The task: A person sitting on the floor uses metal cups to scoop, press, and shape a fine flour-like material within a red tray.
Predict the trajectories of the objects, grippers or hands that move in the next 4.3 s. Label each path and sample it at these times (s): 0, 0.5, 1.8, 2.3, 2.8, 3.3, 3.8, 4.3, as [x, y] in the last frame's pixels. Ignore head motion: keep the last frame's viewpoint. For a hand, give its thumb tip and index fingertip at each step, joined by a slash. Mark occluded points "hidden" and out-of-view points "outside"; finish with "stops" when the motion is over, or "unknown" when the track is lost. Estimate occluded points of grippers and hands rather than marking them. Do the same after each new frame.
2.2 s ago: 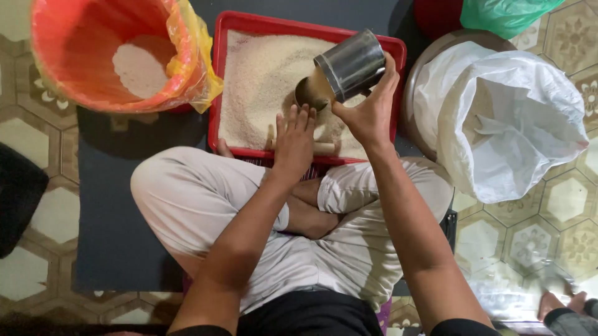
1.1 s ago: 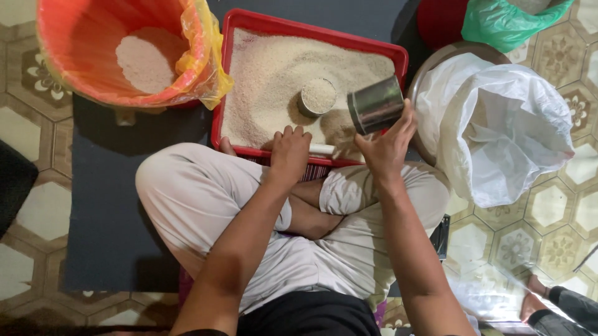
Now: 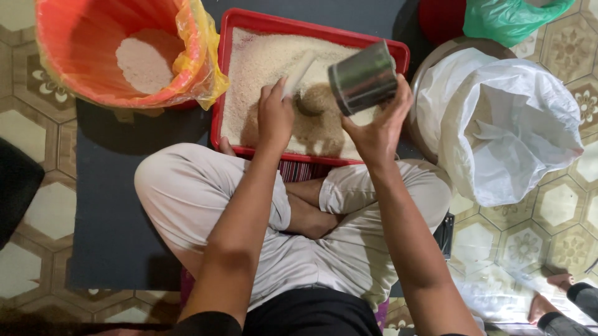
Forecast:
large steel cup: [363, 77] [370, 108] [368, 109] [368, 109] [367, 112] [367, 113] [368, 108] [368, 105]
small steel cup: [314, 99] [314, 99] [314, 99] [306, 92] [162, 11] [132, 6] [138, 4] [276, 83]
short white plastic pipe: [296, 77] [315, 79] [317, 138] stops
left hand: [289, 98]/[285, 79] [297, 91]/[302, 75] [309, 131]/[292, 93] [320, 109]/[288, 72] [158, 11]/outside outside [119, 6]/outside [281, 75]/[249, 63]
right hand: [342, 113]/[400, 71] [348, 131]/[400, 101] [344, 129]/[396, 103] [343, 127]/[396, 104] [348, 131]/[394, 107] [346, 131]/[393, 108] [346, 128]/[395, 105] [342, 122]/[398, 100]

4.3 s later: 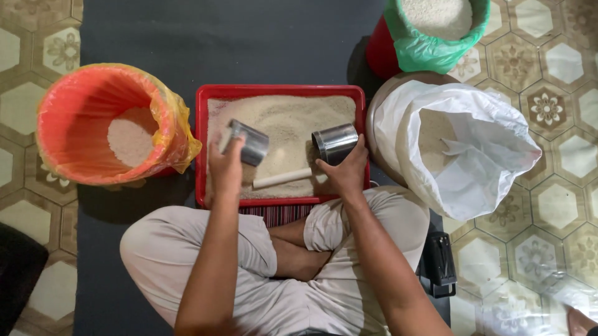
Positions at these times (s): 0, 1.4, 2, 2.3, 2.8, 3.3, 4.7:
large steel cup: [335, 144] [329, 123] [305, 139] [314, 142] [325, 131] [326, 122] [311, 129]
small steel cup: [246, 143] [253, 154] [275, 156] [273, 148] [282, 150] [287, 150] [287, 150]
short white plastic pipe: [282, 177] [282, 177] [282, 177] [282, 177] [282, 177] [282, 177] [296, 180]
left hand: [247, 135]/[223, 131] [271, 161]/[231, 151] [295, 164]/[255, 148] [298, 155]/[253, 144] [286, 169]/[290, 163] [292, 180]/[293, 154] [276, 189]/[282, 178]
right hand: [316, 163]/[361, 134] [320, 144]/[351, 112] [293, 162]/[321, 126] [317, 144]/[328, 147] [320, 142]/[343, 133] [316, 147]/[355, 115] [313, 151]/[334, 114]

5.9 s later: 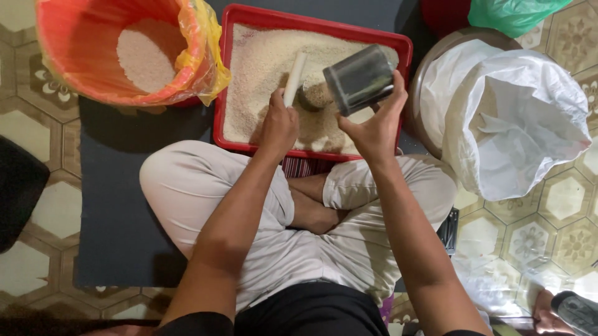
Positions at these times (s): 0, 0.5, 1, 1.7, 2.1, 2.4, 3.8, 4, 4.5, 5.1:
large steel cup: [360, 79] [378, 95] [369, 99] [370, 97] [369, 97] [368, 95] [369, 93] [370, 92] [368, 94] [365, 94]
small steel cup: [315, 93] [315, 93] [315, 93] [315, 93] [315, 93] [315, 93] [300, 58] [239, 2] outside outside
short white plastic pipe: [294, 80] [289, 76] [311, 53] [318, 71] [314, 89] [307, 122] [309, 141] stops
left hand: [291, 110]/[284, 90] [291, 97]/[281, 85] [295, 74]/[294, 53] [291, 76]/[303, 64] [283, 97]/[296, 83] [281, 130]/[294, 116] [319, 71]/[272, 34] [261, 17]/outside outside outside
right hand: [337, 117]/[396, 71] [360, 123]/[412, 81] [351, 118]/[399, 91] [351, 115]/[399, 90] [349, 115]/[398, 90] [346, 114]/[396, 88] [344, 110]/[396, 82] [350, 110]/[398, 86] [349, 112]/[397, 88] [345, 113]/[394, 88]

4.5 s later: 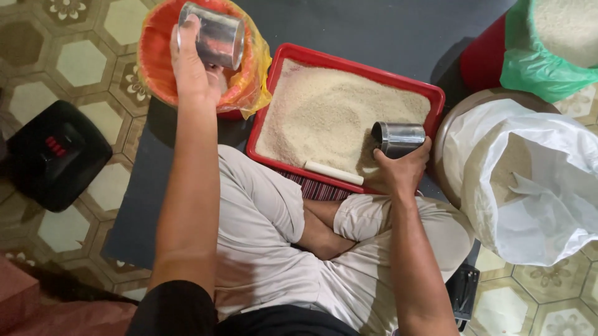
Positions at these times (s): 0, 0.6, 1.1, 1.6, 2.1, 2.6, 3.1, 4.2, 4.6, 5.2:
large steel cup: [399, 139] [397, 140] [398, 141] [398, 133] [404, 107] [382, 116] [388, 126] [387, 126] [391, 126] [382, 125]
small steel cup: [212, 36] [221, 31] [258, 45] [321, 142] [323, 143] [335, 135] [348, 120] [347, 126] [339, 128] [344, 131]
left hand: [188, 26]/[188, 16] [193, 15]/[204, 8] [241, 41]/[224, 16] [328, 131]/[302, 126] [326, 136]/[303, 132] [345, 153]/[317, 120] [361, 124]/[325, 120] [359, 141]/[326, 112] [356, 142]/[317, 112] [357, 148]/[327, 131]
right hand: [379, 153]/[428, 138] [376, 154]/[426, 137] [377, 154]/[426, 138] [376, 153]/[429, 126] [384, 129]/[432, 98] [364, 141]/[409, 109] [366, 145]/[415, 121] [364, 145]/[414, 124] [374, 147]/[410, 126] [357, 148]/[402, 122]

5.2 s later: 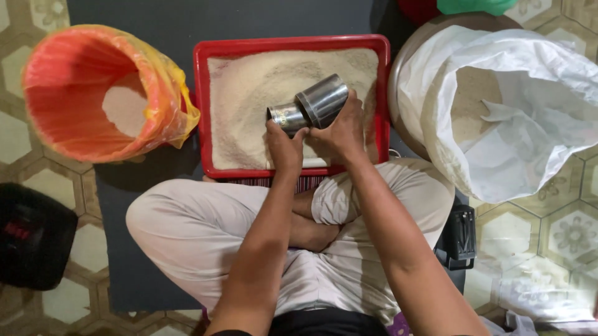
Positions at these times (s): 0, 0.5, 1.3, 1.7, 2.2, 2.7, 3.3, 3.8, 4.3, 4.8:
large steel cup: [323, 100] [340, 96] [344, 94] [352, 86] [335, 83] [319, 84] [355, 105] [355, 110] [323, 86] [352, 125]
small steel cup: [287, 118] [285, 113] [295, 112] [297, 109] [302, 107] stops
short white plastic pipe: [312, 162] [312, 162] [312, 162] [312, 162] [312, 162] [312, 162] [309, 154] [290, 128] [270, 109] [269, 110]
left hand: [308, 129]/[272, 120] [297, 124]/[276, 112] [301, 131]/[304, 129] [307, 132]/[291, 111] [300, 123]/[292, 89] [313, 128]/[283, 85] [303, 159]/[306, 145] [288, 140]/[285, 125] [284, 123]/[273, 114] [283, 124]/[271, 116]
right hand: [305, 132]/[344, 89] [321, 117]/[365, 91] [322, 115]/[370, 89] [334, 101]/[381, 89] [315, 114]/[373, 76] [316, 120]/[346, 70] [348, 137]/[377, 85] [338, 129]/[392, 95] [319, 124]/[349, 71] [332, 147]/[377, 108]

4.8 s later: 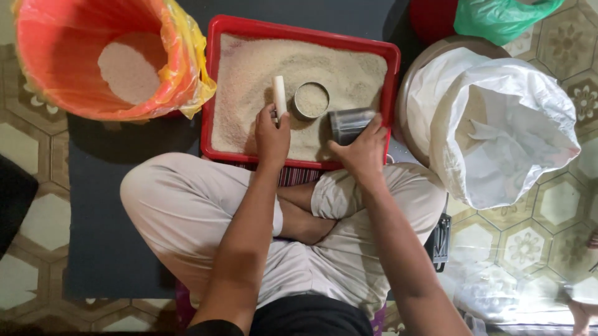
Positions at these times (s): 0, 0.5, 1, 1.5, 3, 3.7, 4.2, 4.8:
large steel cup: [353, 126] [355, 97] [356, 92] [359, 115] [353, 127] [355, 120] [357, 121] [359, 123]
short white plastic pipe: [279, 98] [275, 95] [279, 87] [316, 81] [295, 75] [316, 101] [312, 156] [301, 164]
left hand: [288, 115]/[275, 106] [285, 111]/[273, 104] [289, 105]/[277, 95] [307, 99]/[301, 85] [294, 91]/[289, 76] [293, 106]/[299, 94] [284, 160]/[297, 146] [324, 127]/[293, 88]
right hand: [330, 145]/[378, 113] [334, 131]/[390, 88] [333, 124]/[389, 75] [336, 139]/[386, 105] [342, 152]/[380, 106] [339, 138]/[381, 110] [338, 137]/[383, 111] [342, 139]/[389, 112]

